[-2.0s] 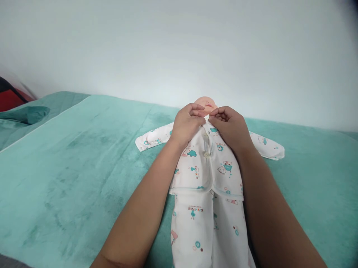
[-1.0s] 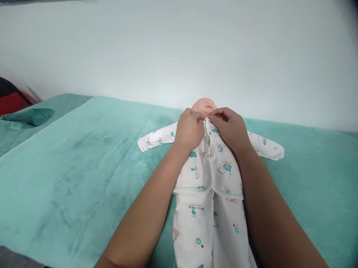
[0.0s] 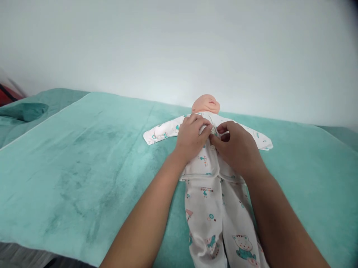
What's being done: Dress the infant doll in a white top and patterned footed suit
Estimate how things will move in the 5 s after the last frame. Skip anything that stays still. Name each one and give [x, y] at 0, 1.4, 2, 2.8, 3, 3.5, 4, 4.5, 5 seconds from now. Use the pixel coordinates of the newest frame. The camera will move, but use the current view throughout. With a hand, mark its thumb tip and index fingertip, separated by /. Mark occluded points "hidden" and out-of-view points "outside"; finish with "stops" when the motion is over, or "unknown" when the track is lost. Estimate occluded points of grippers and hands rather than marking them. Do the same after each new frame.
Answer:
white patterned baby top: [210, 149] [214, 150] [215, 151] [220, 151] [220, 152] [220, 152] [218, 156] [218, 154] [215, 149]
left hand: [209, 126]/[212, 129] [214, 133]/[214, 137] [205, 134]/[210, 131] [223, 146]/[222, 147] [222, 148]/[221, 143] [223, 148]/[219, 144] [223, 148]/[221, 145] [216, 149]/[217, 144] [205, 135]/[218, 135]
right hand: [212, 135]/[217, 135] [212, 140]/[214, 132] [210, 145]/[223, 150] [222, 141]/[224, 149] [222, 141]/[224, 149] [224, 142]/[224, 149] [215, 152]/[219, 147] [216, 150]/[221, 146] [219, 143]/[220, 146]

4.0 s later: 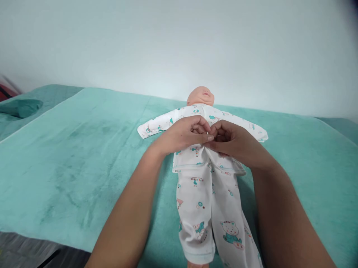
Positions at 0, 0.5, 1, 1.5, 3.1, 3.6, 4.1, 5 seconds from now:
white patterned baby top: [208, 146] [207, 145] [205, 140] [205, 140] [204, 137] [205, 137] [208, 140] [208, 140]
left hand: [212, 138]/[211, 135] [205, 139]/[206, 134] [196, 127]/[209, 126] [194, 127]/[202, 131] [141, 134]/[144, 124] [135, 129]/[140, 117] [143, 140]/[143, 129] [178, 220]/[182, 214]
right hand: [205, 143]/[210, 138] [206, 140]/[212, 137] [209, 133]/[210, 137] [212, 135]/[212, 138] [259, 133]/[260, 134] unknown

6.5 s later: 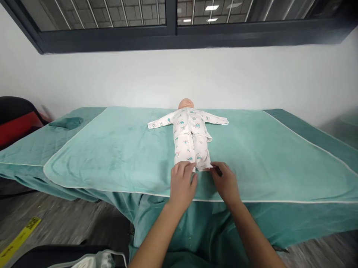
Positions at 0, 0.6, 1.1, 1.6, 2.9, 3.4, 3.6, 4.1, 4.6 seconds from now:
left hand: [194, 174]/[196, 165] [202, 167]/[202, 168] [199, 169]/[204, 165] [199, 173]/[203, 168] [178, 126]/[178, 125] unknown
right hand: [211, 168]/[210, 165] [213, 172]/[210, 172] [207, 176]/[206, 177] [210, 178]/[207, 180] [204, 124]/[201, 128] [204, 124]/[203, 123] [207, 124]/[207, 123] [196, 129]/[195, 127] [196, 131]/[195, 133]

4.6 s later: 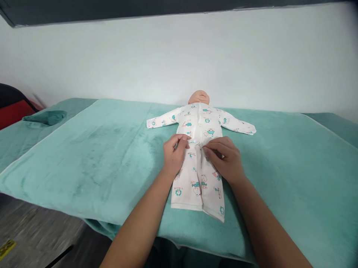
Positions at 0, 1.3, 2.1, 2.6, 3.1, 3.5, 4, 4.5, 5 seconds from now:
crumpled cream baby garment: hidden hidden hidden hidden outside [225, 213] [239, 207] [287, 170] [276, 162]

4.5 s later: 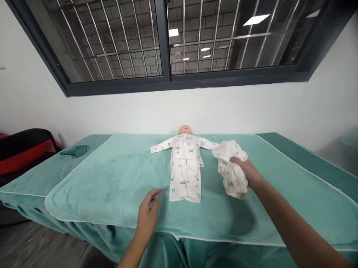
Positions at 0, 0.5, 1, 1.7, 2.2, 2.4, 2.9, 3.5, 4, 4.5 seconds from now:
left hand: [158, 197]/[161, 192] [178, 148]/[179, 143] [181, 137]/[185, 135] [181, 143]/[184, 140] [181, 143]/[185, 141] [181, 143]/[184, 140] [180, 143]/[184, 140] [180, 143]/[184, 140] [182, 145]/[184, 146] [183, 148]/[184, 148]
right hand: [227, 160]/[226, 159] [192, 146]/[194, 140] [186, 135]/[187, 138] [186, 141]/[185, 139] [185, 141]/[187, 141] [185, 141]/[186, 140] [185, 141]/[186, 139] [184, 141]/[183, 140] [184, 136]/[186, 141] [186, 148]/[186, 148]

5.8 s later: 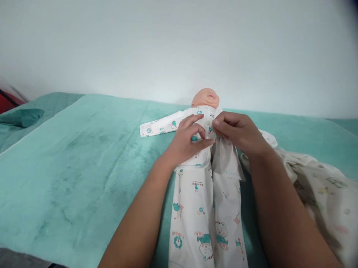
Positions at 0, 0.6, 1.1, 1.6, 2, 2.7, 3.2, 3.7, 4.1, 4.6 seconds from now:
white patterned baby top: [208, 139] [174, 140] [245, 158] [178, 140] [176, 142] [179, 148] [177, 143] [171, 138] [242, 156] [237, 150]
infant doll: [206, 98] [206, 98] [206, 98] [206, 97] [205, 98] [216, 96] [213, 99] [217, 97] [212, 98] [199, 90]
left hand: [211, 142]/[204, 142] [160, 128]/[162, 123] [180, 121]/[183, 113] [167, 120]/[168, 119] [165, 119]/[167, 114] [173, 124]/[176, 112] [170, 124]/[172, 118] [244, 128]/[236, 129] [240, 131]/[238, 129] [228, 115]/[231, 112]
right hand: [212, 122]/[219, 133] [233, 124]/[238, 126] [227, 122]/[229, 117] [187, 124]/[187, 116] [176, 130]/[174, 123] [184, 121]/[181, 114] [236, 120]/[237, 114] [243, 125]/[239, 116] [250, 122]/[247, 116] [261, 130]/[258, 118]

